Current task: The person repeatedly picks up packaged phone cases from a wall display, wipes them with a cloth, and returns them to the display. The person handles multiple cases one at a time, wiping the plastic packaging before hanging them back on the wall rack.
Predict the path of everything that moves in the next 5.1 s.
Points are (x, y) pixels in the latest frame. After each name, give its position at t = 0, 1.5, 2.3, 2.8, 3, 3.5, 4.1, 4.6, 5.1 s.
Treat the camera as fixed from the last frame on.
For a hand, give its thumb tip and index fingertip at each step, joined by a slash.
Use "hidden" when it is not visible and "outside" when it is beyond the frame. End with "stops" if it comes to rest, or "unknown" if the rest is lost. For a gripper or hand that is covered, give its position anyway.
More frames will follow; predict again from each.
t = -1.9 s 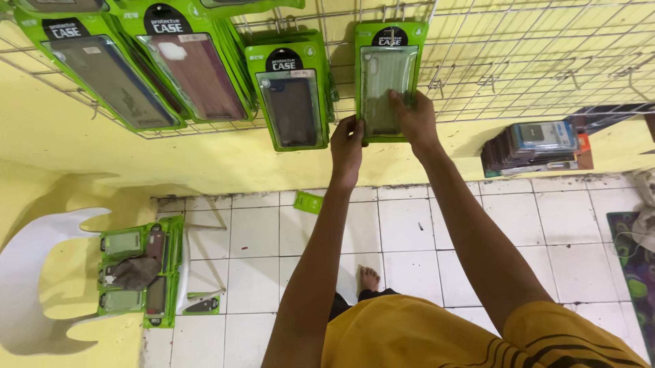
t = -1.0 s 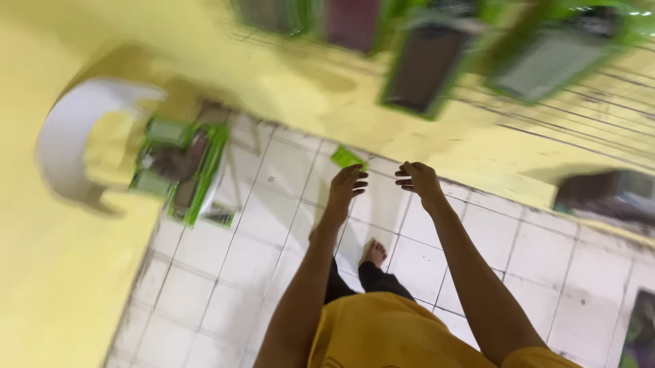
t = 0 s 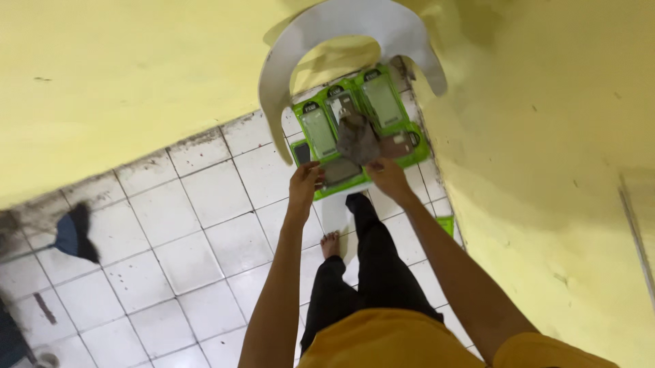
clear phone case in green package with white sticker: (317, 129) (355, 127) (372, 194) (396, 199) (372, 199) (364, 205) (324, 187) (339, 202) (358, 219)
brown-grey wiping cloth: (357, 138) (357, 111) (437, 210) (432, 169) (392, 234) (367, 196) (341, 241) (449, 212) (427, 172)
left hand: (315, 171)/(318, 165) (347, 152)/(348, 140) (371, 204)/(348, 157) (372, 199)/(354, 146) (361, 187)/(380, 164) (332, 180)/(366, 164) (281, 170)/(336, 144) (336, 197)/(314, 168) (356, 214)/(343, 183)
right hand: (366, 169)/(370, 165) (354, 132)/(360, 103) (430, 218)/(434, 196) (416, 188)/(418, 156) (374, 231)/(376, 213) (342, 206)/(345, 170) (343, 254)/(355, 225) (454, 195)/(451, 185) (423, 161)/(425, 157)

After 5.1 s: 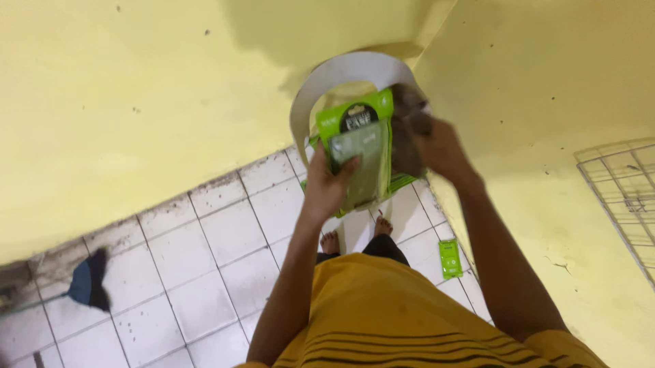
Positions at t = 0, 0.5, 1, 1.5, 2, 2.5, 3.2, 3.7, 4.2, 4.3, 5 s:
clear phone case in green package with white sticker: (358, 151) (350, 159) (319, 132) (312, 124) (315, 144) (364, 158) (574, 329) outside outside outside outside
brown-grey wiping cloth: (409, 128) (386, 119) (337, 156) (360, 169) (342, 139) (365, 122) stops
left hand: (355, 159)/(344, 136) (351, 156)/(337, 130) (309, 146)/(322, 138) (281, 148)/(288, 139) (289, 166)/(297, 165) (348, 167)/(349, 167) (554, 314)/(548, 304) outside outside outside outside
right hand: (405, 123)/(407, 124) (386, 138)/(383, 125) (344, 196)/(333, 173) (371, 192)/(358, 171) (349, 168)/(340, 148) (397, 196)/(396, 190) (520, 341)/(521, 332) outside outside outside outside

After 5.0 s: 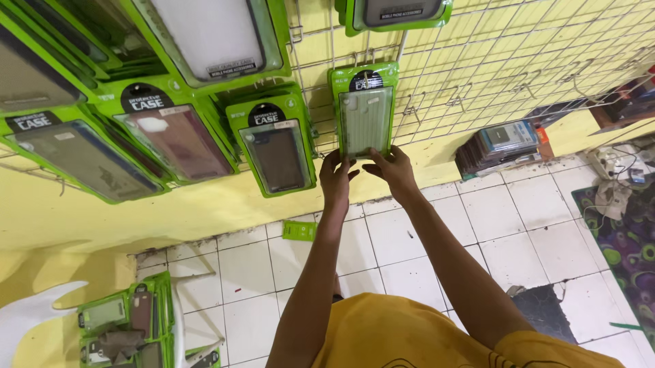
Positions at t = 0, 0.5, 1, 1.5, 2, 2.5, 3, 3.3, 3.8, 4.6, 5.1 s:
clear phone case in green package with white sticker: (365, 112) (345, 182) stops
Juventus phone case in green package: (96, 352) (96, 352) (96, 352) (96, 352) (96, 352) outside outside outside outside outside outside
brown-grey wiping cloth: (121, 344) (121, 344) (121, 344) (121, 344) outside outside outside outside (121, 355) outside outside
left hand: (347, 155)/(342, 149) (292, 244)/(294, 234) outside outside outside outside outside outside outside outside outside
right hand: (374, 149)/(375, 149) (339, 224)/(337, 219) (247, 353)/(247, 350) outside outside/(151, 361) (170, 362)/(162, 362) outside/(125, 363) outside (132, 366)/(124, 346) outside outside

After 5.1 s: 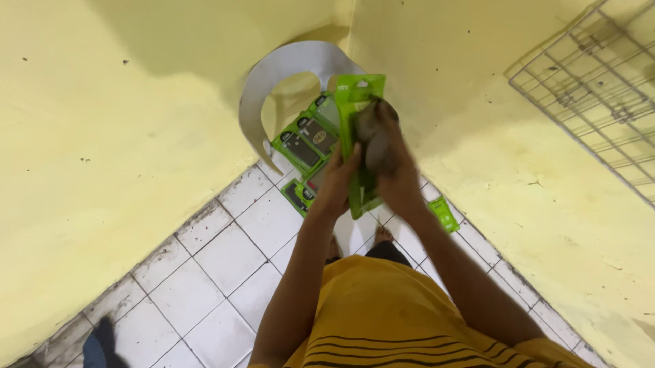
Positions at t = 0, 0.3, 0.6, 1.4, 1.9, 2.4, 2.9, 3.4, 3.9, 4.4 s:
Juventus phone case in green package: (360, 143) (359, 139) (334, 125) (355, 145) (304, 146) (303, 167) (316, 164) (409, 165) (572, 236) outside
brown-grey wiping cloth: (376, 136) (384, 114) (360, 135) (422, 155) (382, 174) (338, 145) (334, 142) (303, 123) stops
left hand: (353, 144)/(361, 133) (341, 141)/(356, 132) (314, 124)/(340, 117) (322, 143)/(320, 130) (293, 157)/(286, 150) (295, 178)/(290, 177) (309, 174)/(307, 175) (403, 155)/(402, 153) (572, 225)/(566, 218) outside
right hand: (381, 154)/(379, 128) (374, 126)/(380, 95) (343, 161)/(342, 124) (394, 159)/(400, 153) (379, 163)/(383, 161) (340, 158)/(346, 138) (347, 161)/(354, 149) (445, 190)/(435, 187) (563, 265)/(561, 253) outside

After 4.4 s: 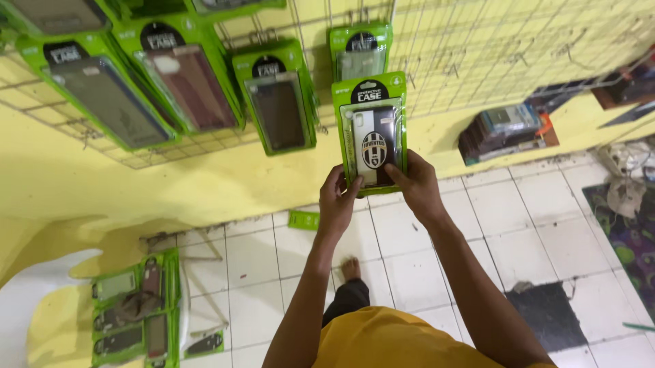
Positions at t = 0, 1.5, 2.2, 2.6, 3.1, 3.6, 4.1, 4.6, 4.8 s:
Juventus phone case in green package: (372, 136) (316, 74) stops
clear phone case in green package with green sticker: (116, 284) (116, 284) (116, 284) (116, 284) (116, 284) (97, 311) (82, 311) outside outside
brown-grey wiping cloth: (137, 305) (137, 305) (137, 305) (137, 305) (137, 305) (130, 331) (111, 342) (119, 339) (111, 340)
left hand: (362, 176)/(357, 164) (291, 165)/(292, 160) outside outside (142, 349)/(138, 347) (143, 325)/(136, 326) (114, 340)/(118, 336) outside outside
right hand: (389, 165)/(386, 154) (333, 155)/(333, 151) (235, 321)/(236, 321) outside (137, 314)/(128, 296) (147, 306)/(125, 283) (116, 311)/(119, 297) (143, 337)/(127, 324) (132, 330)/(122, 324)

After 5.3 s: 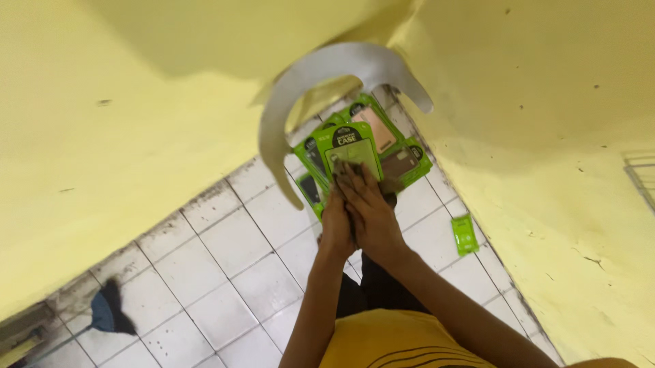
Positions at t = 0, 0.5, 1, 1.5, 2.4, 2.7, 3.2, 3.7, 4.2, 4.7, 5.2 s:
clear phone case in green package with green sticker: (351, 167) (351, 211) (395, 241) (390, 162) (353, 158) (418, 172) (599, 315) outside outside outside outside
brown-grey wiping cloth: (363, 194) (442, 247) (542, 198) (416, 232) (369, 124) (397, 123) stops
left hand: (333, 187)/(352, 177) (336, 169)/(329, 139) (359, 213)/(381, 202) (353, 153)/(381, 148) (341, 176)/(344, 174) (414, 190)/(407, 173) (561, 312)/(565, 292) outside outside outside outside
right hand: (350, 205)/(338, 177) (455, 224)/(474, 192) (483, 204)/(486, 185) (395, 232)/(374, 208) (375, 145)/(372, 129) (428, 174)/(422, 166) (591, 317)/(568, 305) outside outside outside outside

